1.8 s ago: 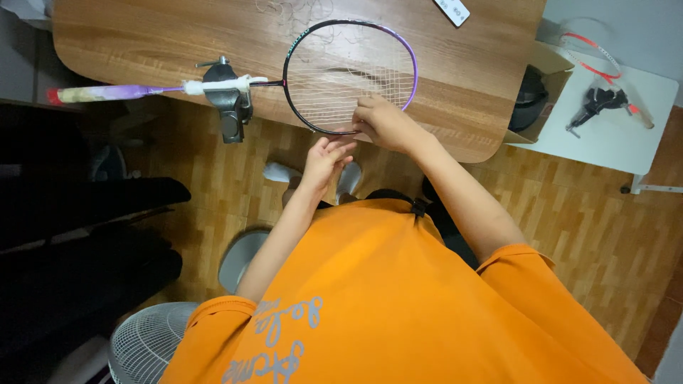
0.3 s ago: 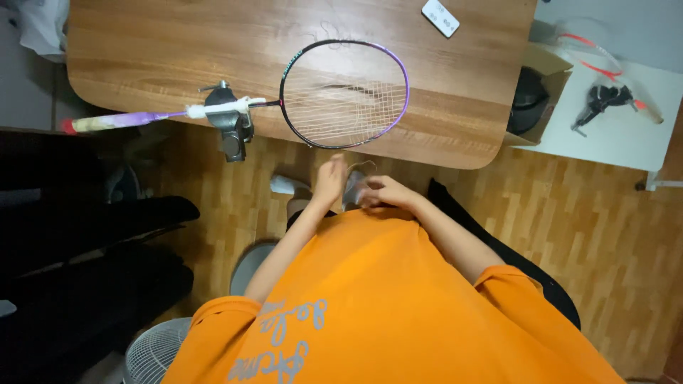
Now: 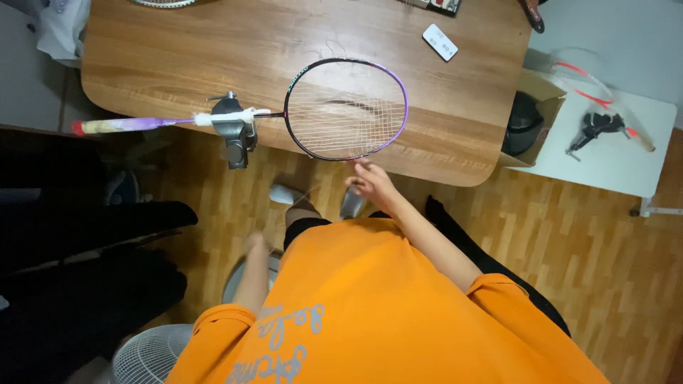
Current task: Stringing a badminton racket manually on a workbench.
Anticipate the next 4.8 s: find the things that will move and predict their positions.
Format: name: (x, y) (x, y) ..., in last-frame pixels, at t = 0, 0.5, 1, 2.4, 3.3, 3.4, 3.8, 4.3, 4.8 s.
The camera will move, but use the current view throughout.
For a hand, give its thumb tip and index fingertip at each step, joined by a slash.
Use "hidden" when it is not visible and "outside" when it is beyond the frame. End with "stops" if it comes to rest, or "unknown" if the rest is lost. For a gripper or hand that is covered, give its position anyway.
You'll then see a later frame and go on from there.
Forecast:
thin white racket string: (312, 192) (372, 198) (321, 203) (304, 204) (336, 173) (338, 168) (343, 162) (343, 160) (337, 156)
left hand: (270, 209)/(276, 219) (333, 183)/(332, 173) (272, 210)/(277, 217) (282, 199)/(287, 207) (334, 181)/(331, 175) (336, 178)/(334, 172) (341, 169)/(343, 166) (341, 167)/(344, 164) (338, 161)/(342, 161)
right hand: (358, 165)/(348, 161) (399, 215)/(408, 214) (349, 179)/(342, 167) (345, 165)/(333, 169) (342, 171)/(336, 169) (342, 169)/(339, 166) (345, 165)/(344, 161) (345, 161)/(345, 159) (342, 152)/(348, 150)

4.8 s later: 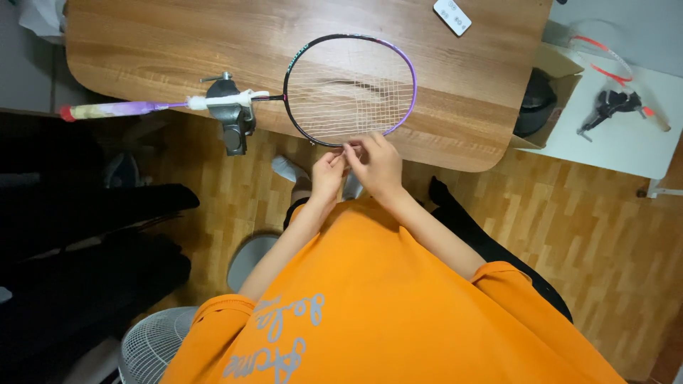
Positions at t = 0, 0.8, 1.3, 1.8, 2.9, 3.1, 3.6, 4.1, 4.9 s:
thin white racket string: (345, 148) (355, 108) (368, 75) (376, 70) (380, 61) (314, 25) (298, 93) (283, 36) (271, 49)
left hand: (345, 153)/(349, 152) (345, 147)/(348, 157) (342, 65)/(349, 61) (364, 56)/(375, 57) (365, 31)/(366, 36) outside (283, 79)/(294, 75) outside outside
right hand: (351, 146)/(358, 144) (353, 81)/(357, 84) (377, 78)/(382, 81) (382, 71)/(387, 73) (382, 68)/(386, 75) (355, 65)/(358, 55) (285, 100)/(276, 99) (395, 71)/(387, 57) (326, 85)/(320, 80)

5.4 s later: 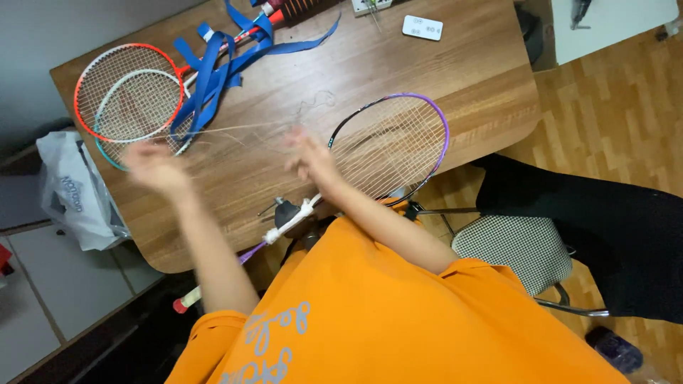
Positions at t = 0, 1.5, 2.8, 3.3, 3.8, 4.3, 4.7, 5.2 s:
thin white racket string: (251, 127) (311, 112) (272, 120) stops
left hand: (162, 154)/(159, 149) (294, 142)/(311, 122) (335, 108)/(341, 113) (338, 112)/(342, 115) (342, 114)/(345, 114) (339, 112)/(344, 115) (338, 112)/(343, 113) (341, 117)/(343, 118)
right hand: (294, 146)/(287, 134) (319, 70)/(321, 85) (325, 80)/(327, 92) stops

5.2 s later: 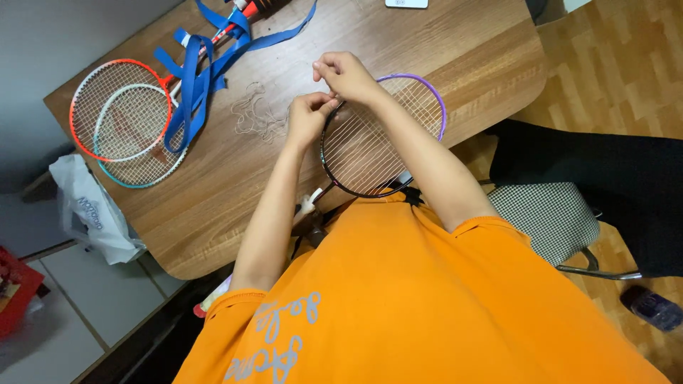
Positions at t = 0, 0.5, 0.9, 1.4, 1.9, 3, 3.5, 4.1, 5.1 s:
thin white racket string: (264, 115) (268, 113) (275, 119) (361, 179) (376, 185) (374, 188) (378, 203) (409, 194) (445, 168)
left hand: (335, 101)/(337, 102) (346, 110)/(342, 102) (344, 130)/(340, 129) (355, 183)/(355, 180) (383, 201)/(387, 198) (375, 198)/(369, 185) (366, 205)/(372, 203) (376, 191)/(383, 196) (381, 203)/(380, 193)
right hand: (314, 66)/(318, 79) (315, 65)/(319, 78) (325, 70)/(322, 67) (366, 179)/(365, 174) (370, 179)/(373, 172) (372, 182)/(374, 176) (386, 200)/(380, 194) (427, 196)/(442, 202) (478, 166)/(483, 171)

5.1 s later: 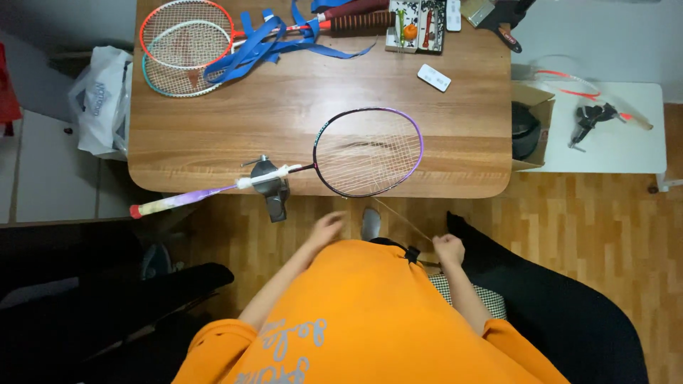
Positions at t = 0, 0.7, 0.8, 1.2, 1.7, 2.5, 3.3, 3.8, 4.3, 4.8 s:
thin white racket string: (406, 221) (335, 228) (342, 230) (364, 195) (379, 193) (360, 84) (384, 63) (377, 55) (381, 92) (378, 149)
left hand: (340, 221)/(343, 214) (304, 231)/(303, 238) (313, 229)/(311, 235) (350, 196)/(356, 193) (369, 188)/(373, 197) (377, 205)/(376, 216) (371, 207)/(365, 215) (370, 199)/(365, 205) (353, 115)/(368, 117) (363, 135)/(379, 136)
right hand: (431, 231)/(434, 237) (363, 197)/(359, 210) (367, 206)/(365, 216) (375, 207)/(374, 214) (362, 91)/(371, 87) (355, 12)/(351, 31) (394, 8)/outside (396, 3)/outside (418, 35)/(414, 27) (400, 163)/(388, 154)

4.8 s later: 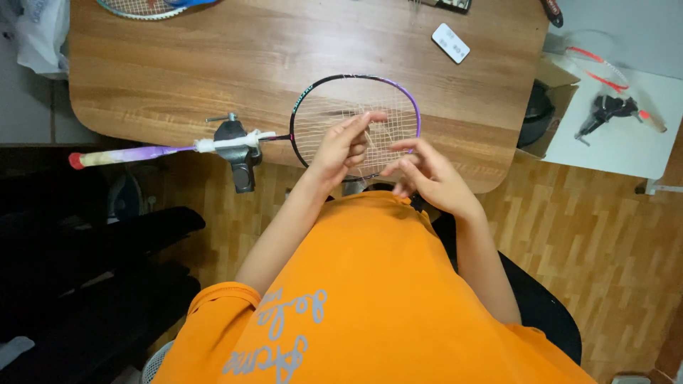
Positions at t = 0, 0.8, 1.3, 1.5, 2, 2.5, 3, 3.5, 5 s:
thin white racket string: (382, 139) (363, 125) (361, 128) (363, 131) (365, 133) (365, 135) (366, 129) (369, 131) (362, 121)
left hand: (367, 119)/(385, 122) (359, 132)/(365, 126) (361, 137)/(361, 134) (362, 140)/(362, 138) (362, 142)/(365, 138) (361, 140)/(364, 137) (365, 135)/(368, 133) (366, 139)/(368, 137) (363, 138)/(362, 132)
right hand: (405, 162)/(393, 147) (372, 131)/(373, 130) (371, 136)/(371, 129) (374, 138)/(373, 131) (375, 137)/(374, 132) (374, 140)/(373, 135) (373, 140)/(375, 134) (372, 142)/(374, 134) (370, 131)/(365, 120)

